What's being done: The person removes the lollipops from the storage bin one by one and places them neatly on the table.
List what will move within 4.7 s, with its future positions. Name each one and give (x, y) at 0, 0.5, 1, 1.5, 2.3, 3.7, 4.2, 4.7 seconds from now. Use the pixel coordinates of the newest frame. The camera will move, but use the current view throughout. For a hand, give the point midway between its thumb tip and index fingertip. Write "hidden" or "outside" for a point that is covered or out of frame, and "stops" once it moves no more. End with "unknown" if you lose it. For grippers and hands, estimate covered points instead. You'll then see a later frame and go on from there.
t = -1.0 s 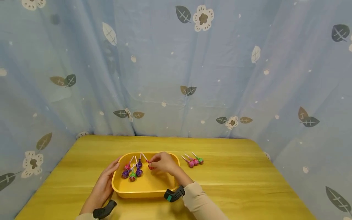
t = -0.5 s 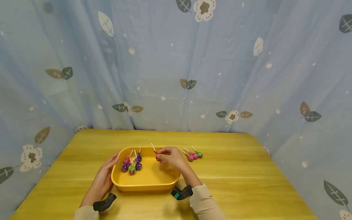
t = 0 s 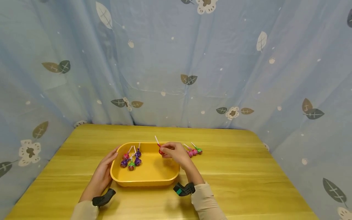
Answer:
red lollipop: (161, 150) (166, 148) (184, 141) (196, 141) (205, 147) (205, 151) stops
right hand: (159, 149) (165, 146) (182, 138) (195, 137) (204, 145) (205, 147) (198, 141) (179, 140)

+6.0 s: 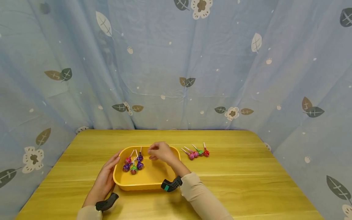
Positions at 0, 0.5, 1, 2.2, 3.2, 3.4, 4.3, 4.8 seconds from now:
purple lollipop: (140, 165) (140, 165) (139, 166) (147, 161) (167, 150) (170, 149) (183, 149) (196, 146)
right hand: (146, 152) (139, 159) (138, 165) (145, 161) (165, 149) (169, 148) (181, 147) (195, 144)

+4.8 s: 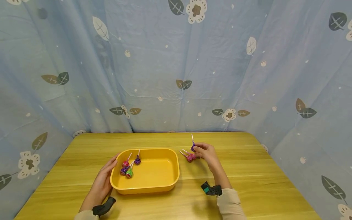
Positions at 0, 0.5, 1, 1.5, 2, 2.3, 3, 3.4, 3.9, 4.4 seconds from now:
purple lollipop: (194, 147) (205, 147) (210, 152) (210, 156) stops
right hand: (192, 145) (204, 146) (209, 151) (209, 154) (209, 154) (210, 154) (211, 154) (208, 149) (194, 148) (179, 146)

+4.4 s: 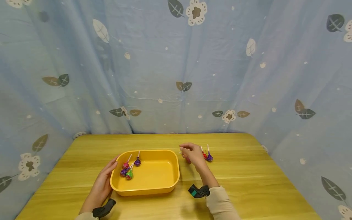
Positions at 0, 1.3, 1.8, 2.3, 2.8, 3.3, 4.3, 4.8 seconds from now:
green lollipop: (129, 175) (129, 175) (129, 175) (129, 175) (129, 175) (132, 177) (143, 171) (153, 164)
right hand: (179, 147) (139, 153) (132, 163) (129, 169) (126, 173) (128, 178) (140, 171) (151, 163)

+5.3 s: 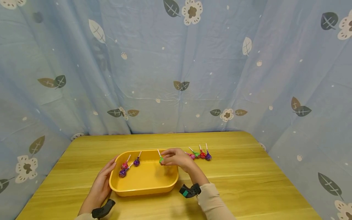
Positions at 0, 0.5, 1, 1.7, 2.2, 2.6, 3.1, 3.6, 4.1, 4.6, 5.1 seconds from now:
green lollipop: (162, 160) (171, 156) (181, 152) (196, 151) (204, 149) (210, 151) (213, 154) (212, 155) stops
right hand: (160, 158) (169, 154) (180, 150) (195, 150) (204, 148) (210, 149) (213, 152) (212, 154) (211, 155) (212, 153) (208, 150)

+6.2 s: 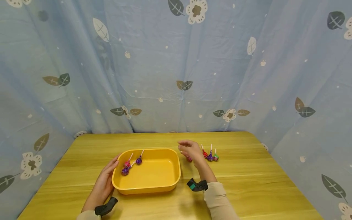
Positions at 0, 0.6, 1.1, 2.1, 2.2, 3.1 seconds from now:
right hand: (177, 145) (160, 144) (146, 153) (136, 164) (135, 164) (137, 166)

